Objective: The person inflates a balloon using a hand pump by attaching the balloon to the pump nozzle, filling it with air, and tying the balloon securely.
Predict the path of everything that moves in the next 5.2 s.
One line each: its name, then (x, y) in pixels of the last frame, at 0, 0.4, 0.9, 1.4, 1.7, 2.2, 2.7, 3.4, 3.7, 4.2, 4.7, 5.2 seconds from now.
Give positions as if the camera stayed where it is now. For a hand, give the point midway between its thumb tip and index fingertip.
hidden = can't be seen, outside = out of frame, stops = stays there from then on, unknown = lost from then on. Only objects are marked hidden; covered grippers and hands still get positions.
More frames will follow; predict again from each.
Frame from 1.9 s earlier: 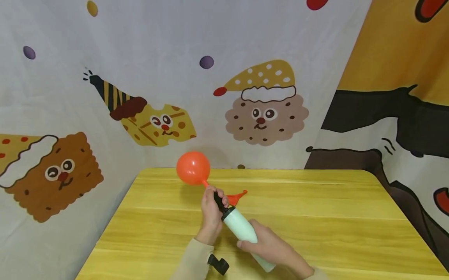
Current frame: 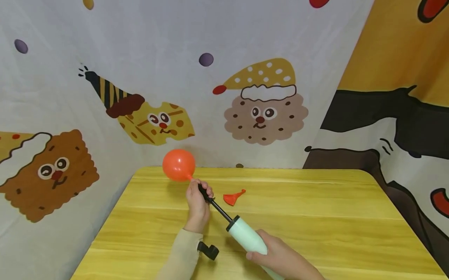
inflated orange-red balloon: (179, 165) (182, 168) (192, 168) (176, 164) (183, 165) (191, 164) (176, 165) (192, 161) (188, 166) (178, 164) (190, 165) (181, 163)
mint green hand pump: (244, 235) (246, 236) (240, 228) (243, 234) (245, 238) (236, 229) (245, 241) (237, 226) (239, 231) (244, 242) (237, 229) (239, 232)
left hand: (200, 182) (201, 184) (213, 190) (197, 181) (204, 185) (212, 188) (195, 183) (212, 186) (206, 186) (198, 184) (212, 189) (203, 184)
right hand: (248, 247) (250, 248) (239, 236) (248, 248) (248, 250) (237, 236) (251, 256) (236, 232) (241, 242) (250, 258) (238, 237) (242, 241)

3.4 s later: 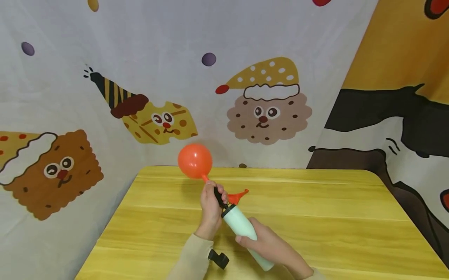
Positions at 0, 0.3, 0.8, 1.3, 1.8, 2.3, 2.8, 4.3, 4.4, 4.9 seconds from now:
inflated orange-red balloon: (195, 161) (190, 166) (181, 164) (192, 165) (184, 163) (183, 162) (198, 165) (190, 163) (184, 162) (179, 164)
mint green hand pump: (240, 226) (241, 231) (247, 243) (240, 229) (242, 232) (247, 241) (239, 230) (238, 228) (241, 231) (246, 238)
left hand: (215, 186) (209, 186) (201, 184) (214, 189) (206, 183) (204, 183) (215, 190) (208, 185) (203, 182) (200, 185)
right hand: (239, 232) (244, 242) (252, 258) (241, 237) (245, 241) (251, 252) (239, 236) (241, 236) (245, 241) (250, 248)

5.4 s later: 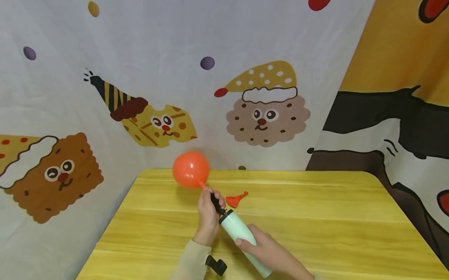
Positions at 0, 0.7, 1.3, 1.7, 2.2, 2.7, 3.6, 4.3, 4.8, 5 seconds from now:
inflated orange-red balloon: (191, 170) (173, 169) (189, 167) (175, 166) (193, 168) (180, 167) (189, 169) (189, 168) (188, 169) (186, 170)
mint green hand pump: (238, 231) (244, 240) (236, 228) (247, 237) (239, 229) (243, 234) (241, 229) stops
left hand: (212, 192) (196, 187) (212, 189) (199, 184) (214, 192) (201, 186) (213, 191) (209, 190) (206, 187) (204, 186)
right hand: (240, 238) (249, 250) (239, 234) (254, 249) (242, 235) (250, 244) (243, 235) (238, 233) (240, 235) (242, 236)

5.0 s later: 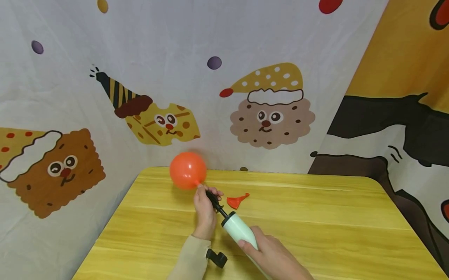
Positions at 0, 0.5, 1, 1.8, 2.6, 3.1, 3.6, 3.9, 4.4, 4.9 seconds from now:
inflated orange-red balloon: (188, 170) (195, 167) (169, 172) (209, 160) (237, 171) (245, 174) (259, 184) (262, 184) (260, 180) (277, 176)
mint green hand pump: (239, 232) (240, 229) (248, 241) (321, 234) (335, 232) (339, 235) stops
left hand: (206, 187) (214, 185) (182, 179) (204, 194) (215, 199) (226, 204) (238, 213) (248, 215) (249, 216) (243, 225)
right hand: (243, 239) (243, 234) (255, 251) (327, 239) (342, 237) (300, 216) (253, 210) (246, 210) (246, 202) (258, 193)

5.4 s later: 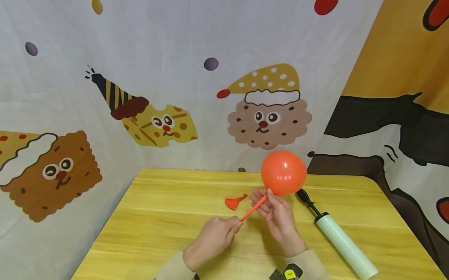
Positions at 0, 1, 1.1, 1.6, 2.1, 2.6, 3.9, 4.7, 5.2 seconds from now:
inflated orange-red balloon: (283, 173) (267, 177) (262, 177) (252, 184) (232, 194) (223, 204) (228, 210) (226, 208) (221, 208)
left hand: (240, 230) (250, 235) (249, 236) (239, 215) (247, 218) (244, 225) (258, 233) (260, 236) (248, 221)
right hand: (265, 191) (255, 195) (254, 196) (249, 212) (245, 226) (243, 233) (258, 238) (262, 236) (276, 231)

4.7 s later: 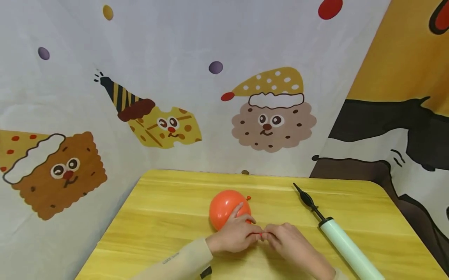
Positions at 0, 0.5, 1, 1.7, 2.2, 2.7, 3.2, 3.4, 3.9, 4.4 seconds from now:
inflated orange-red balloon: (229, 210) (224, 210) (217, 223) (222, 233) (209, 215) (221, 248) (239, 262) (237, 258) (229, 235) (242, 239)
left hand: (263, 239) (251, 224) (249, 216) (258, 231) (243, 215) (256, 227) (261, 226) (251, 212) (223, 183) (254, 202)
right hand: (265, 239) (279, 234) (284, 223) (279, 223) (295, 210) (289, 192) (272, 188) (268, 194) (259, 208) (258, 215)

